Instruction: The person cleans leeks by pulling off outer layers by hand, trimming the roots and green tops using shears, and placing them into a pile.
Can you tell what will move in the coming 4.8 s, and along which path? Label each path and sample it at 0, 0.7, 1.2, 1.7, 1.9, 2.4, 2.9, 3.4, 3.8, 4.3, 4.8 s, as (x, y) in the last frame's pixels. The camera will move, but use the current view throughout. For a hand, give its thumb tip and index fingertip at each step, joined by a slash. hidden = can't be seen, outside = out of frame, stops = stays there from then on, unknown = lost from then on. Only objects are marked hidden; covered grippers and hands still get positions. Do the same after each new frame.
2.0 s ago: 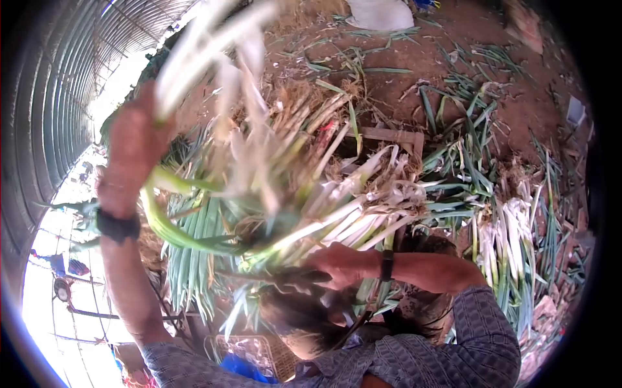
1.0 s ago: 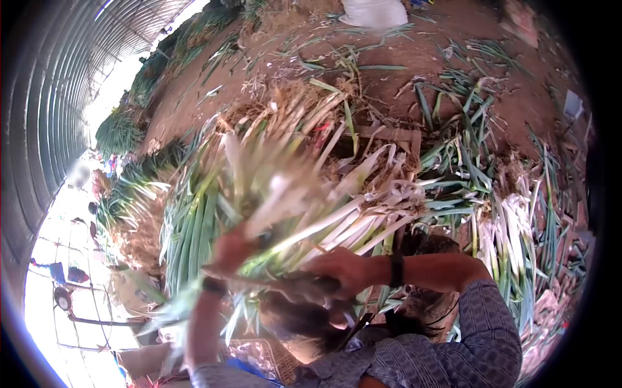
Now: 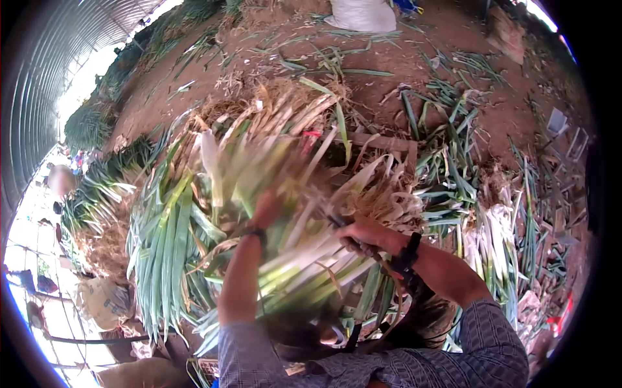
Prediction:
dark-handled metal tool with hose: (335, 218) (357, 209) (362, 204) (330, 230) (338, 223) (344, 321) (369, 255) (396, 289) (391, 309) (398, 315) (406, 297)
bunch of leeks with dry brown skins: (272, 179) (293, 175) (278, 173) (155, 128) (94, 79) (291, 190) (290, 231) (311, 236) (314, 247) (307, 270) (318, 242)
left hand: (284, 195)/(281, 182) (316, 197)/(297, 179) (289, 187)/(277, 172) (162, 120)/(145, 116) (108, 10)/(77, 23) (341, 211)/(336, 170) (259, 237)/(261, 225) (306, 266)/(301, 256) (325, 293)/(319, 266) (292, 303)/(289, 289) (314, 261)/(304, 253)
right hand: (335, 235)/(345, 241) (358, 232)/(362, 229) (358, 228)/(361, 222) (340, 263)/(342, 249) (344, 253)/(344, 240) (369, 332)/(346, 324) (377, 279)/(377, 261) (392, 309)/(398, 306) (390, 331)/(395, 330) (390, 333)/(395, 327) (396, 314)/(399, 311)

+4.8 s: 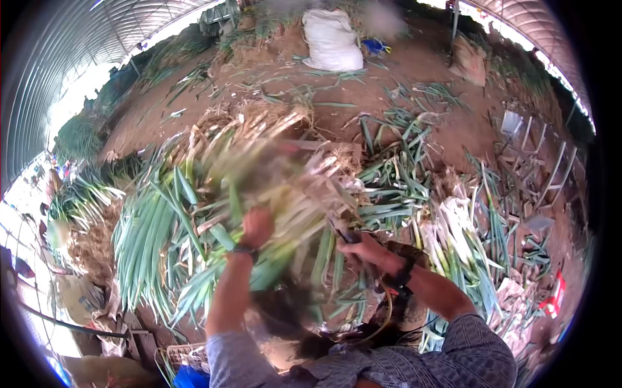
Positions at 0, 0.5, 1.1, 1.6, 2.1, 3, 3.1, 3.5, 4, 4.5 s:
dark-handled metal tool with hose: (345, 232) (355, 211) (368, 220) (339, 237) (321, 252) (321, 276) (321, 269) (323, 247) (318, 231) (315, 231)
bunch of leeks with dry brown skins: (282, 223) (277, 228) (277, 228) (277, 228) (262, 231) (265, 237) (265, 236) (256, 234) (261, 226) (276, 220)
yellowish outer leek leaf: (272, 209) (236, 123) (377, 86) hidden hidden hidden hidden hidden hidden hidden
left hand: (275, 221)/(267, 215) (206, 122)/(206, 118) (315, 96)/(304, 80) (263, 234)/(261, 220) (258, 268)/(251, 258) (271, 233)/(277, 220) (268, 227)/(277, 218) (274, 230)/(267, 222) (271, 226)/(271, 223) (246, 222)/(237, 211)
right hand: (340, 248)/(343, 248) (350, 226)/(349, 226) (363, 237)/(361, 233) (341, 253)/(346, 243) (327, 273)/(333, 258) (326, 294)/(333, 280) (325, 289)/(335, 277) (330, 263)/(331, 248) (322, 252)/(328, 239) (320, 248)/(322, 240)

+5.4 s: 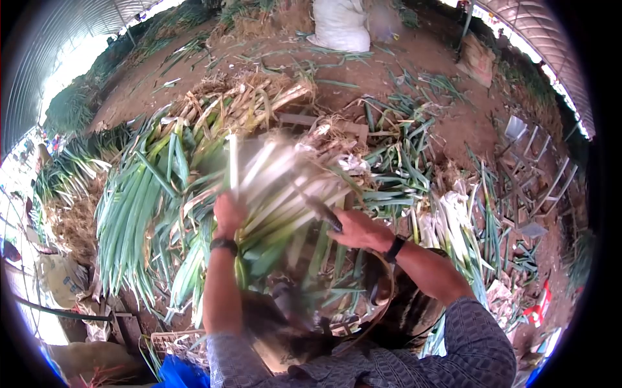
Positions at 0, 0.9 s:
dark-handled metal tool with hose: (324, 212) (346, 214)
single white-stemmed leek: (233, 194) (252, 202)
left hand: (245, 194)/(235, 196) (268, 208)/(255, 192)
right hand: (330, 230)/(339, 220) (351, 235)/(359, 222)

